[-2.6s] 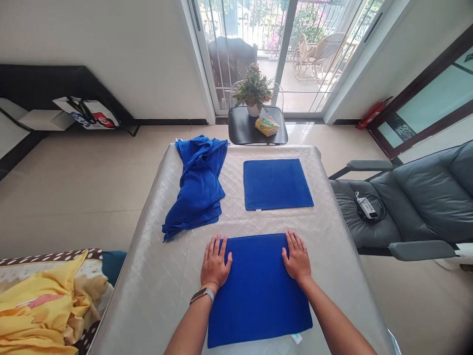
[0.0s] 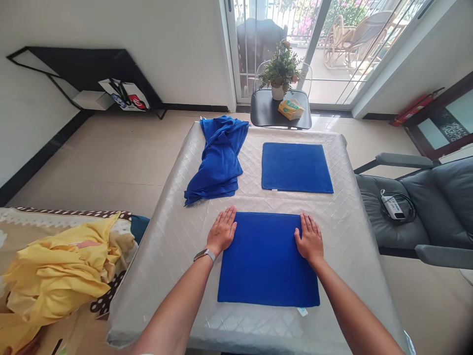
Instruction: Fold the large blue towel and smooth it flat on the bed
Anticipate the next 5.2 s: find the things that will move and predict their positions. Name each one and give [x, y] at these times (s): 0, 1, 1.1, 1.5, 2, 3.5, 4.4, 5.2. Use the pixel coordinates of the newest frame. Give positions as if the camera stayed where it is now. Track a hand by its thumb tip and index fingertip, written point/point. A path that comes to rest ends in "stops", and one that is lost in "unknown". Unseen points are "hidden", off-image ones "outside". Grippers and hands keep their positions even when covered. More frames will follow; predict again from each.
left hand: [235, 222]/[237, 207] [236, 222]/[237, 207] [236, 222]/[238, 207] [236, 223]/[237, 207] [236, 223]/[238, 207] [227, 227]/[230, 214] [241, 253]/[238, 235] [234, 282]/[234, 262]
right hand: [298, 229]/[302, 213] [274, 231]/[277, 215] [285, 231]/[288, 215] [294, 229]/[299, 214] [295, 230]/[298, 214] [293, 232]/[298, 215] [273, 253]/[281, 236] [243, 271]/[246, 251]

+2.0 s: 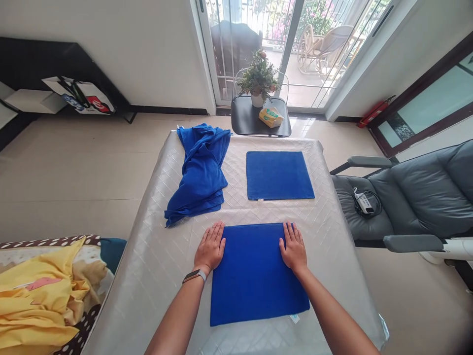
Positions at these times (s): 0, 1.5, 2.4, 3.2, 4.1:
left hand: [224, 239]/[225, 223] [215, 247]/[217, 232] [232, 271]/[227, 253] [226, 304]/[225, 283] [228, 301]/[221, 283]
right hand: [283, 239]/[284, 224] [281, 241]/[284, 225] [264, 265]/[270, 248] [235, 291]/[237, 269] [291, 284]/[299, 265]

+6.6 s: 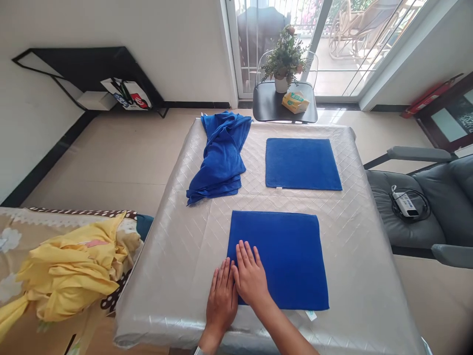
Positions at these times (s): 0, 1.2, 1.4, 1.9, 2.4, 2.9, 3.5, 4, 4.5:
left hand: [236, 283]/[236, 264] [254, 239]/[249, 221] [248, 237]/[244, 219] stops
right hand: [236, 266]/[238, 245] [294, 263]/[302, 245] [261, 253]/[263, 234] [271, 232]/[273, 216] [305, 228]/[310, 213] stops

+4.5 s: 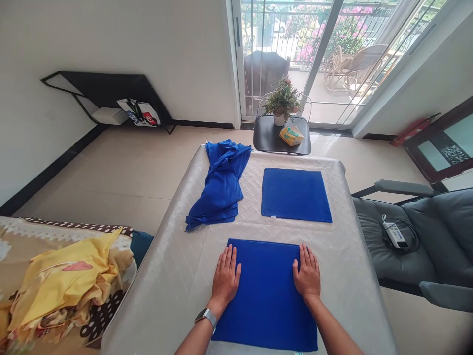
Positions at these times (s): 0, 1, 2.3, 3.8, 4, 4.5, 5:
left hand: [239, 264]/[235, 246] [235, 252]/[236, 235] stops
right hand: [296, 259]/[301, 244] [256, 260]/[258, 242] [293, 259]/[298, 244] [292, 258]/[299, 243] [292, 258]/[298, 242] [272, 257]/[276, 242] [279, 261]/[281, 245]

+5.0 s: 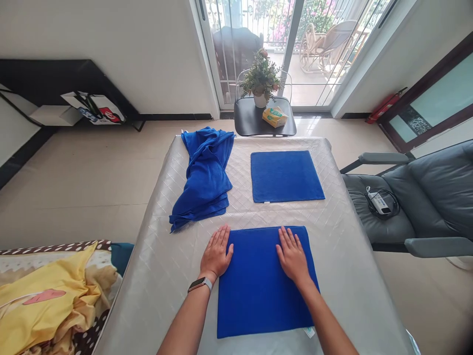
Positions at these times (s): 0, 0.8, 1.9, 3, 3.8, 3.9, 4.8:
left hand: [232, 244]/[231, 226] [232, 244]/[230, 226] [231, 244]/[231, 226] [234, 280]/[230, 259] [230, 278]/[228, 258] [230, 278]/[228, 258] unknown
right hand: [279, 246]/[280, 229] [292, 243]/[296, 227] [294, 257]/[297, 239] [294, 258]/[296, 241] [295, 274]/[301, 257] stops

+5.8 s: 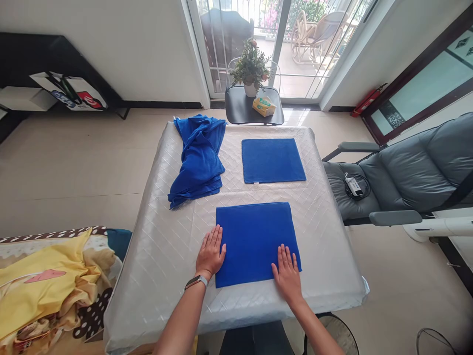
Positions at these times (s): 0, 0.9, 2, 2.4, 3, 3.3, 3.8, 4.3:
right hand: [273, 265]/[278, 248] [238, 253]/[241, 235] [220, 234]/[222, 216] [264, 220]/[267, 207] [280, 216]/[283, 203] [280, 216]/[283, 203] unknown

